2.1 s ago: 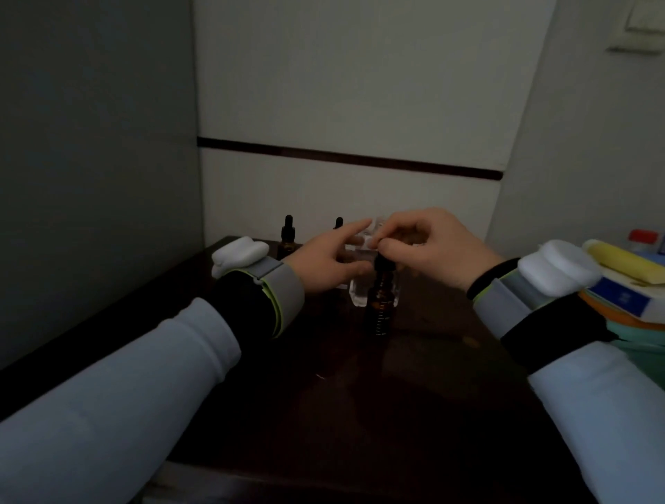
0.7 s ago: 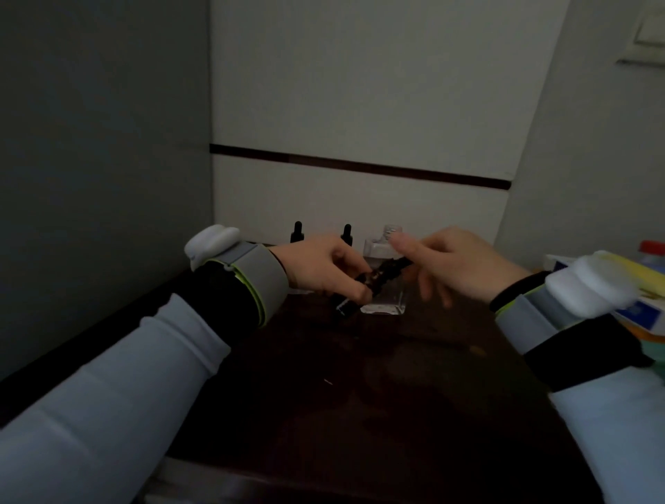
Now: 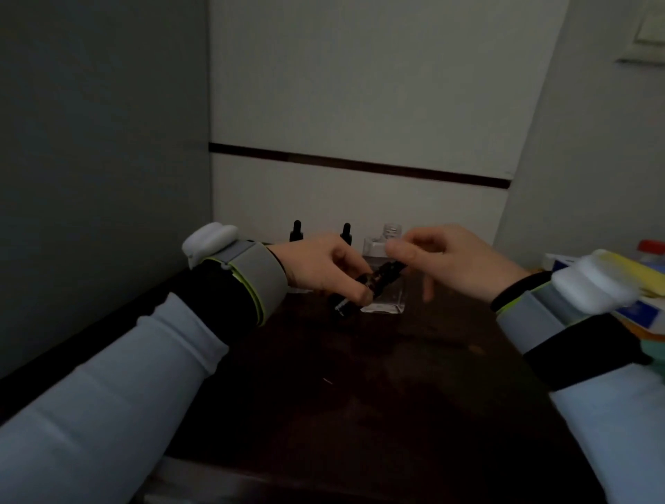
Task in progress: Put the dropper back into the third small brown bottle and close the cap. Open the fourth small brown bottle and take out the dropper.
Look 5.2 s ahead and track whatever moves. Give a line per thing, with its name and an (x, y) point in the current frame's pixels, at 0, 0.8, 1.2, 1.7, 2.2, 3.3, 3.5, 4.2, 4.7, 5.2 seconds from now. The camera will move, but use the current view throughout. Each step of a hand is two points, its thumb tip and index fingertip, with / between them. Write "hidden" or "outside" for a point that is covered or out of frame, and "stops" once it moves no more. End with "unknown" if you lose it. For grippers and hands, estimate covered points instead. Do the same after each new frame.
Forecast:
small brown glass bottle: (353, 296) (342, 285) (335, 248) (313, 244) (318, 251) stops
dropper with black cap: (391, 270) (384, 262) (375, 238) (326, 213) (322, 234) stops
small brown glass bottle: hidden hidden hidden (332, 265) (332, 265) (380, 267) (385, 281) (388, 286) (389, 293) (393, 311)
dropper with black cap: (346, 235) (346, 235) (346, 235) (346, 235) (346, 235) (403, 233) (404, 238) (401, 242) (419, 230) (455, 211)
left hand: (380, 303)/(379, 297) (368, 287)/(362, 281) (355, 257)/(344, 247) (263, 174)/(270, 192) (272, 195)/(279, 204) (393, 272)/(395, 258) (391, 282)/(398, 273) (390, 291)/(401, 274) (393, 302)/(400, 282) (390, 266)/(395, 270)
right hand: (386, 245)/(387, 262) (370, 262)/(372, 261) (355, 226)/(372, 251) (310, 217)/(319, 216) (309, 207)/(328, 215) (386, 215)/(402, 245) (392, 228)/(387, 243) (403, 236)/(409, 209) (418, 225)/(400, 220) (456, 197)/(450, 188)

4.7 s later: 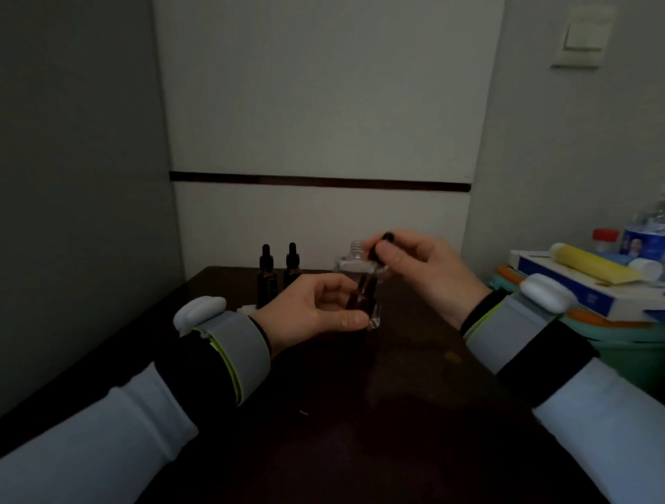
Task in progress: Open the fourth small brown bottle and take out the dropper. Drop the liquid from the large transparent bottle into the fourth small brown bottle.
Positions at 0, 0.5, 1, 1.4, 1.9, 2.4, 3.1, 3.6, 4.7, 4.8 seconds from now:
small brown glass bottle: (361, 312) (367, 329) stops
dropper with black cap: (381, 248) (415, 225) (400, 190) (399, 199) (368, 249) (366, 248) (364, 251) (363, 252) (408, 207) (388, 231)
left hand: (365, 321)/(371, 300) (359, 285)/(364, 288) (355, 307)/(346, 273) (356, 309)/(348, 272) (355, 314)/(349, 271) (355, 314)/(349, 273) (359, 317)/(349, 273) (356, 312)/(350, 273) (361, 295)/(350, 269) (360, 295)/(350, 260)
right hand: (380, 243)/(363, 240) (415, 211)/(408, 203) (402, 167)/(398, 169) (402, 179)/(399, 176) (361, 238)/(364, 241) (359, 235)/(361, 238) (351, 238)/(357, 243) (354, 239)/(359, 242) (415, 182)/(404, 191) (386, 204)/(380, 214)

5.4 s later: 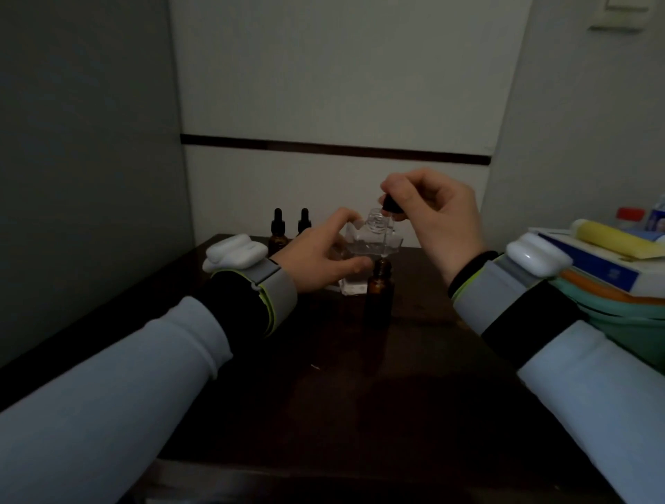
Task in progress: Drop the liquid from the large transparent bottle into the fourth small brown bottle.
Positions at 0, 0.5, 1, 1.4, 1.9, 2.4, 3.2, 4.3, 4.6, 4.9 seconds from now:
dropper with black cap: (394, 203) (393, 207) (387, 214) (391, 213) (384, 218) (386, 215) (426, 168) (387, 213) (388, 211) (434, 171)
left hand: (373, 260)/(367, 225) (371, 260)/(366, 224) (366, 249)/(354, 207) (396, 278)/(377, 252) (391, 303)/(384, 275) (378, 302)/(386, 278) (370, 261)/(364, 219) (371, 267)/(369, 221) (370, 266)/(369, 219) (364, 260)/(360, 216)
right hand: (390, 178)/(384, 187) (389, 180)/(385, 196) (380, 188)/(377, 202) (384, 184)/(383, 202) (377, 192)/(377, 206) (380, 193)/(375, 203) (439, 143)/(429, 149) (383, 191)/(380, 201) (385, 188)/(380, 198) (446, 144)/(433, 147)

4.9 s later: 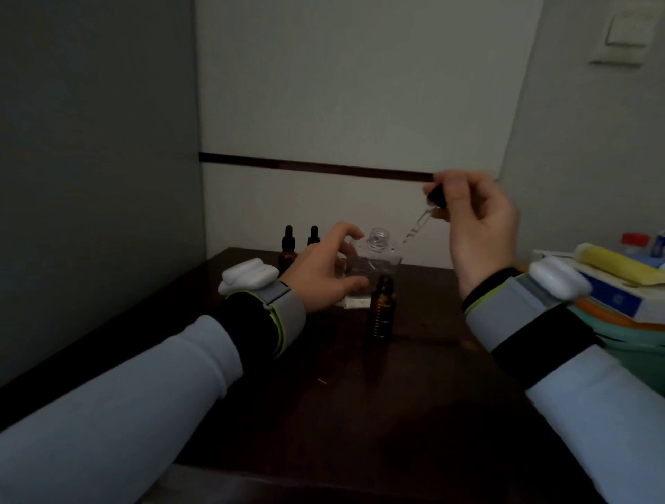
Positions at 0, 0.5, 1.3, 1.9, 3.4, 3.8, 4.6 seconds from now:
dropper with black cap: (439, 196) (401, 228) (418, 204) (384, 237) (397, 230) (391, 238) (415, 202)
right hand: (451, 171)/(438, 174) (399, 201)/(393, 213) (426, 178)/(416, 184) (381, 216)/(374, 220) (393, 205)/(388, 213) (386, 212)/(382, 222) (426, 181)/(417, 176)

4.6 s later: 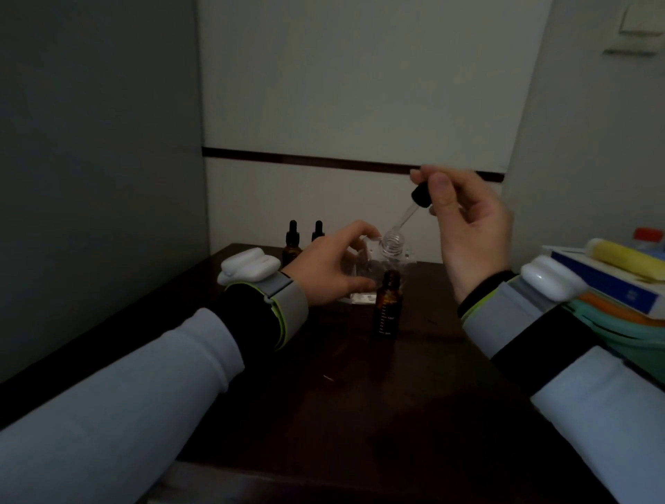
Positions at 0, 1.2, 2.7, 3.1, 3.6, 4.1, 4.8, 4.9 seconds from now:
dropper with black cap: (423, 194) (388, 234) (397, 230) (397, 229) (416, 206) (388, 231) (393, 236) (393, 236)
right hand: (435, 173)/(425, 167) (384, 214)/(376, 217) (391, 205)/(385, 213) (391, 204)/(385, 212) (422, 178)/(417, 173) (384, 217)/(380, 203) (385, 217)/(387, 217) (385, 218)/(387, 218)

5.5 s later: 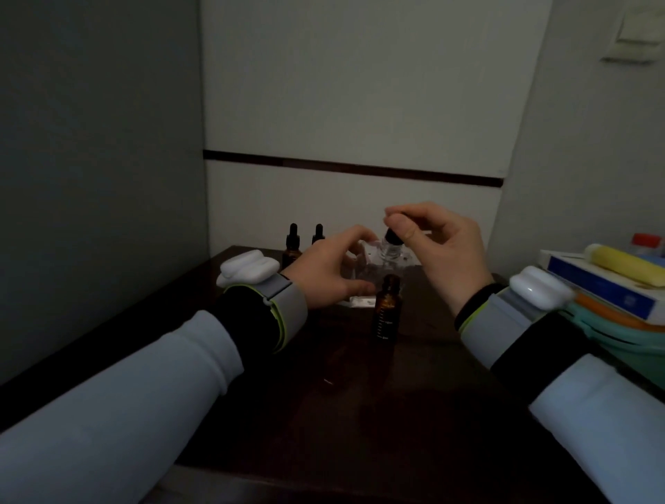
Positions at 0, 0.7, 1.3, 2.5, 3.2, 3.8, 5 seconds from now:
dropper with black cap: (395, 235) (400, 236) (396, 242) (396, 240) (397, 239) (421, 213) (407, 230)
right hand: (391, 213)/(388, 206) (393, 212)/(394, 212) (387, 220)/(387, 223) (388, 217)/(390, 215) (387, 217)/(394, 220) (422, 187)/(424, 194) (400, 201)/(405, 210)

